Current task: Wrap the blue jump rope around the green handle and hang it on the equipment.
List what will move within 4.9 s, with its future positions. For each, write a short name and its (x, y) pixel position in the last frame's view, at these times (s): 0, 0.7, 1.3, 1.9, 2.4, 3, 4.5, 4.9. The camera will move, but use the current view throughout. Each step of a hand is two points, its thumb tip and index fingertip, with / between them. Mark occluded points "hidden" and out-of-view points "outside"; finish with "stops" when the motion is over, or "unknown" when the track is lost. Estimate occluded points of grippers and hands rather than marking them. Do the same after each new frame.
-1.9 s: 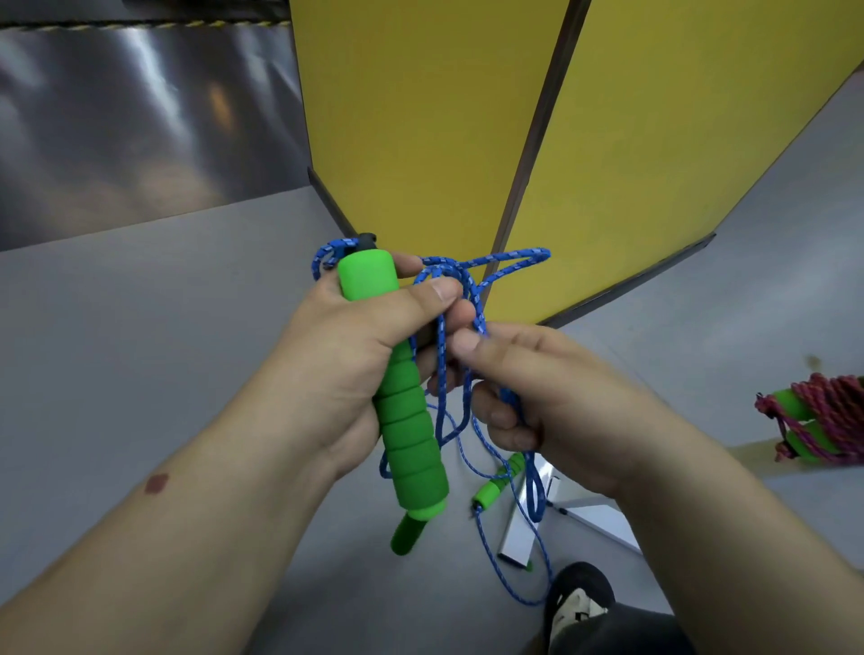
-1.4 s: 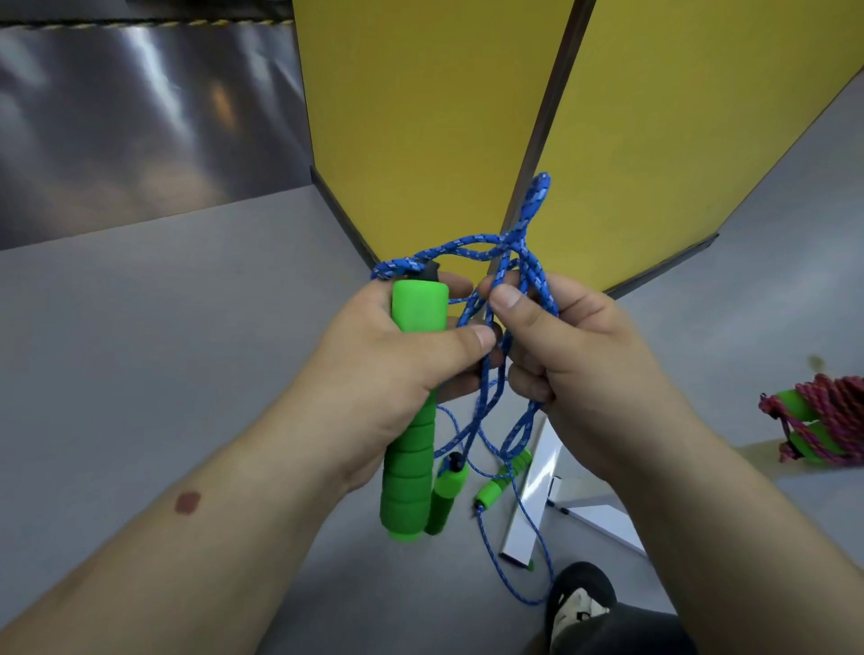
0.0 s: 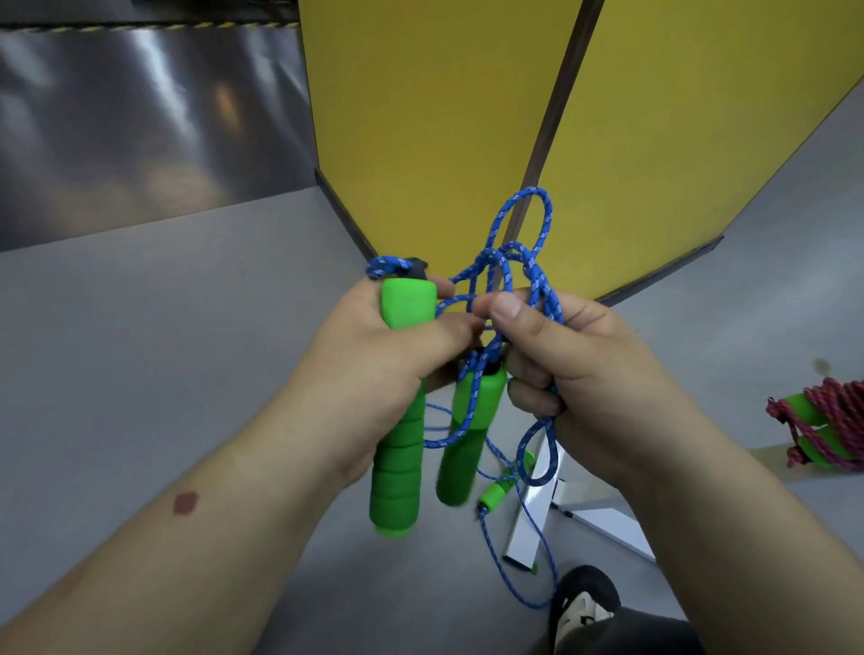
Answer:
blue jump rope with green handles: (452, 385) (463, 390) (524, 397) (451, 428) (430, 470) (413, 486) (437, 339) (458, 390)
left hand: (486, 324)/(453, 290) (469, 313)/(437, 276) (451, 332)/(429, 320) (508, 363)/(504, 345) (507, 447)/(522, 393) (488, 471)/(491, 434) (476, 370)/(442, 341) (409, 412)/(428, 391)
right hand: (496, 310)/(477, 323) (520, 292)/(530, 284) (516, 308)/(509, 316) (491, 303)/(447, 319) (480, 325)/(460, 271) (452, 361)/(446, 363) (481, 371)/(504, 394) (500, 365)/(508, 392)

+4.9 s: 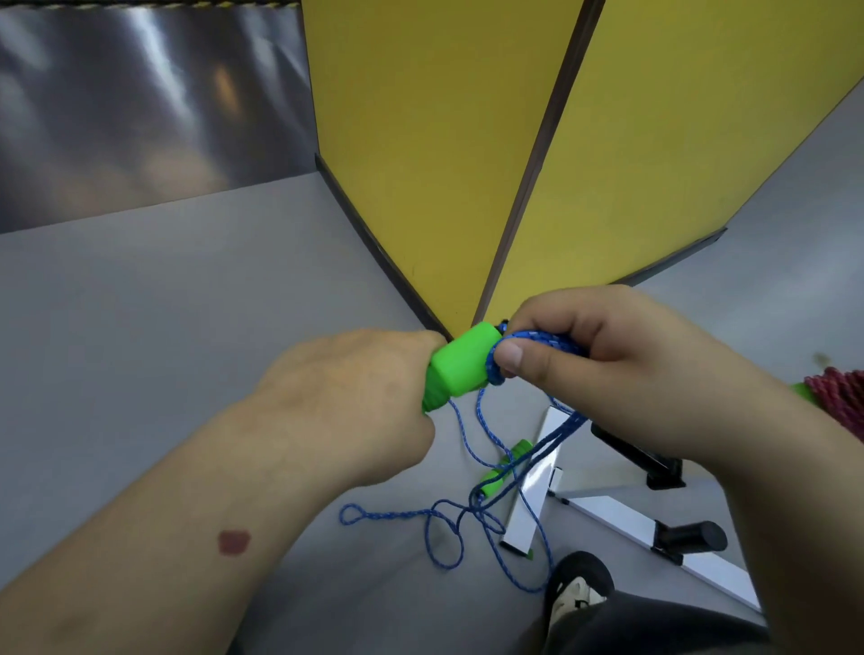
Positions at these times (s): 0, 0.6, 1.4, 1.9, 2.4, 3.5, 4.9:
blue jump rope with green handles: (459, 371) (456, 354) (454, 372) (470, 416) (446, 351) (477, 372) (441, 336)
left hand: (409, 394)/(428, 373) (453, 391)/(441, 366) (411, 400)/(418, 383) (456, 469)/(497, 423) (454, 382)/(468, 340) (490, 434)/(491, 379) (456, 404)/(451, 332)
right hand: (502, 346)/(510, 374) (498, 305)/(529, 340) (499, 338)/(498, 368) (491, 326)/(512, 353) (527, 286)/(478, 287) (559, 240)/(500, 288) (475, 360)/(503, 385)

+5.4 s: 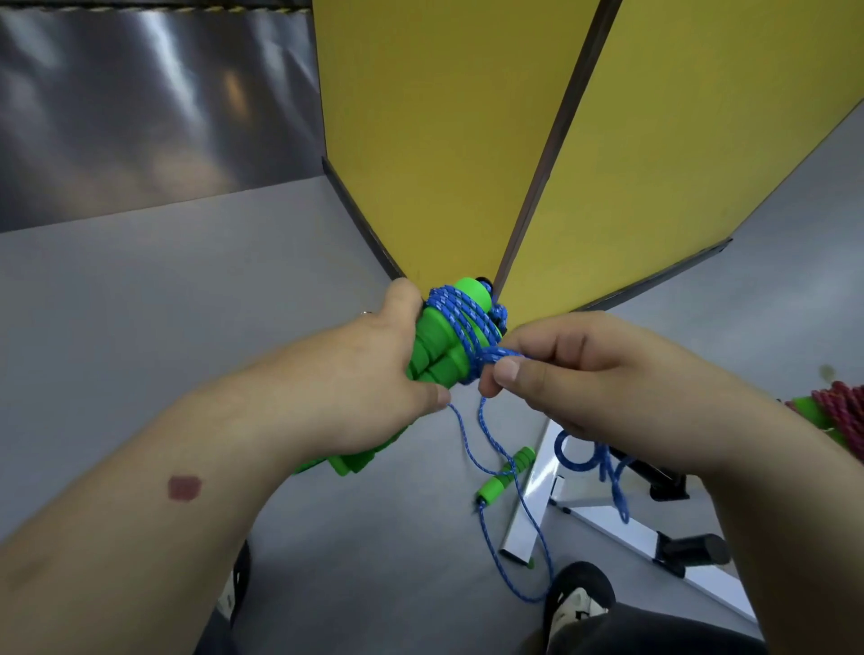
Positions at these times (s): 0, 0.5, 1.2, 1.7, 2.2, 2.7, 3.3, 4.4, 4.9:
blue jump rope with green handles: (443, 344) (466, 424) (461, 331) (447, 295) (499, 390) (482, 286) (490, 372) (466, 294) (477, 413)
left hand: (455, 383)/(412, 334) (463, 481)/(475, 391) (459, 399)/(438, 304) (448, 334)/(434, 269) (456, 418)/(494, 344) (443, 319)/(418, 250) (468, 366)/(480, 297) (438, 288)/(436, 238) (462, 347)/(510, 284)
right hand: (488, 359)/(483, 392) (471, 370)/(486, 356) (490, 353)/(526, 351) (500, 325)/(479, 355) (500, 313)/(515, 315) (481, 337)/(467, 374) (494, 352)/(504, 348) (453, 359)/(462, 389) (503, 320)/(511, 319)

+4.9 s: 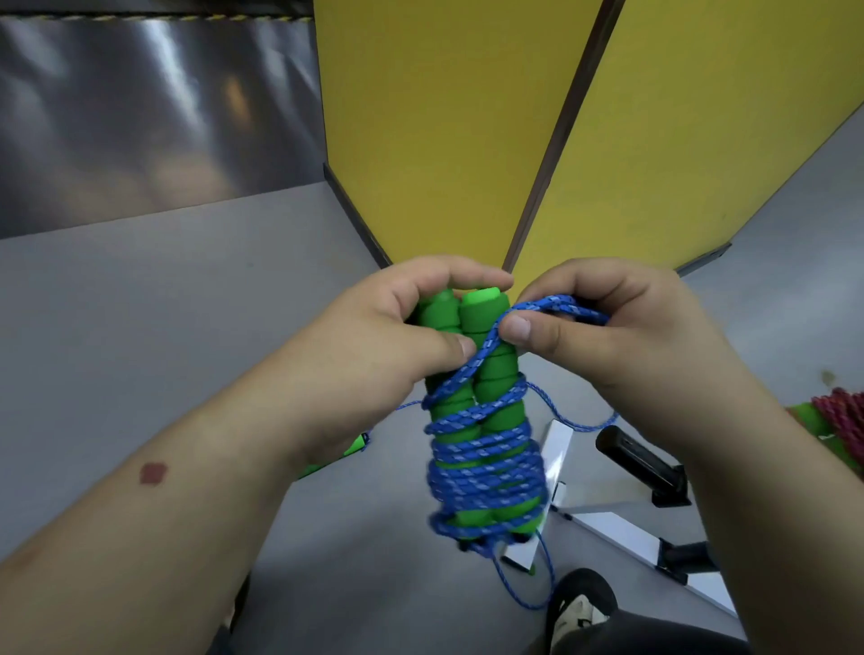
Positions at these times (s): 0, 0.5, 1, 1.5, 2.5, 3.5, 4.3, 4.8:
blue jump rope with green handles: (479, 421) (443, 431) (433, 412) (437, 404) (450, 373) (575, 480) (569, 484) (605, 513)
left hand: (464, 356)/(512, 294) (512, 347)/(514, 312) (434, 332)/(454, 277) (424, 294)/(419, 250) (489, 268)/(463, 267) (613, 419)/(609, 401) (599, 432)/(591, 411) (603, 470)/(617, 455)
right hand: (505, 330)/(513, 328) (505, 313)/(506, 311) (496, 333)/(502, 313) (504, 334)/(476, 312) (526, 339)/(505, 315) (662, 435)/(649, 442) (657, 445)/(622, 430) (668, 489)/(660, 468)

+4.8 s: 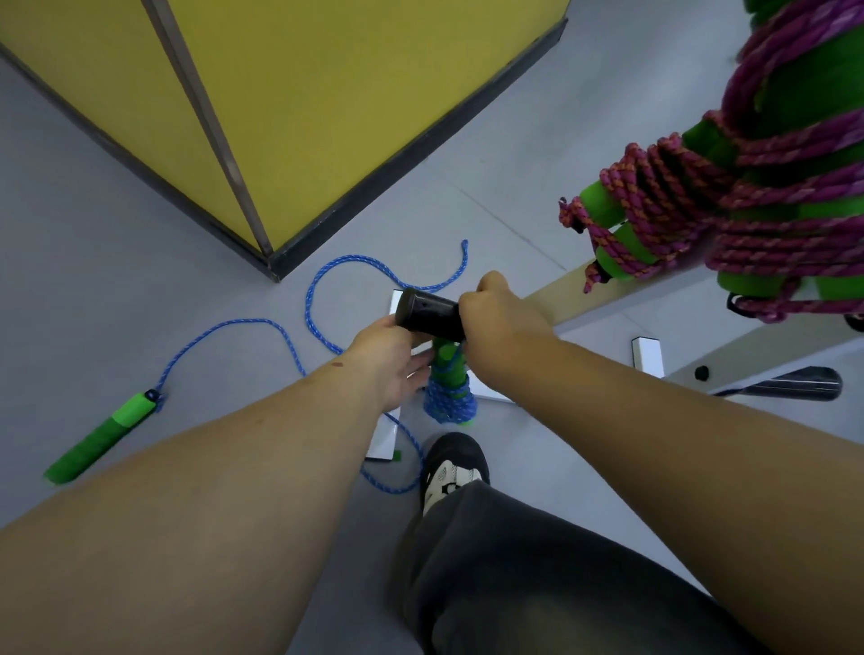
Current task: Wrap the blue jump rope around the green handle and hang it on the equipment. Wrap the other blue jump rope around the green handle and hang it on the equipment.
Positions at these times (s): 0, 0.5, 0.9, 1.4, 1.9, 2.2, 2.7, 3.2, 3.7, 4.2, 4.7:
blue jump rope with green handles: (448, 378) (454, 359) (428, 362) (422, 365) (418, 368) (404, 370) stops
blue jump rope with green handles: (317, 334) (317, 334) (317, 334) (317, 334) (317, 334) (317, 334) (317, 334) (317, 334) (148, 405) outside hidden
left hand: (417, 341)/(430, 318) (420, 351)/(428, 320) (367, 353)/(376, 313) (322, 349)/(339, 315) (304, 347)/(323, 320) (252, 386)/(271, 326) (112, 470)/(128, 398) (121, 463)/(152, 420) (140, 456)/(168, 432) (28, 395)/(67, 346) unknown
right hand: (480, 343)/(472, 319) (520, 354)/(499, 338) (513, 349)/(488, 332) (496, 327)/(487, 311) (506, 346)/(484, 328) (445, 375)/(419, 341) (316, 417)/(314, 380) (311, 429)/(308, 410) (293, 432)/(276, 427) (89, 367)/(97, 338) unknown

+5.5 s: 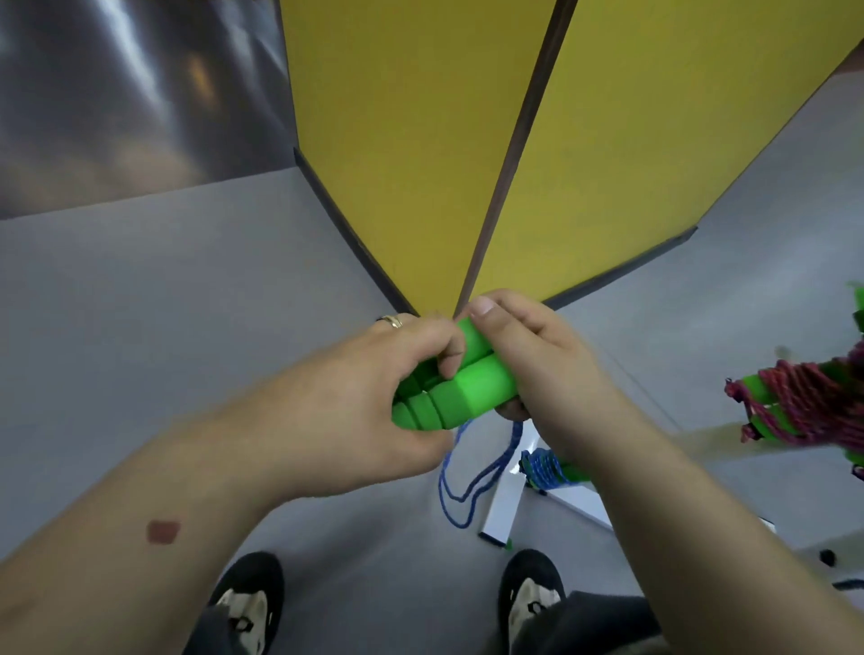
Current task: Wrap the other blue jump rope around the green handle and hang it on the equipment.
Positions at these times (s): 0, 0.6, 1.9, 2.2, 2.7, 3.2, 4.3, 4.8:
blue jump rope with green handles: (452, 388) (464, 380) (469, 448) (465, 398) (411, 361) (488, 440) (446, 362) (412, 341)
left hand: (456, 437)/(445, 374) (490, 419)/(448, 377) (491, 509)/(477, 439) (489, 444)/(519, 374) (437, 407)/(414, 341) (463, 444)/(454, 434) (451, 380)/(427, 384) (414, 272)/(402, 323)
right hand: (477, 303)/(467, 340) (496, 298)/(480, 340) (477, 362)/(481, 371) (485, 347)/(495, 357) (464, 363)/(456, 394) (486, 330)/(492, 349) (535, 268)/(513, 287) (415, 367)/(417, 353)

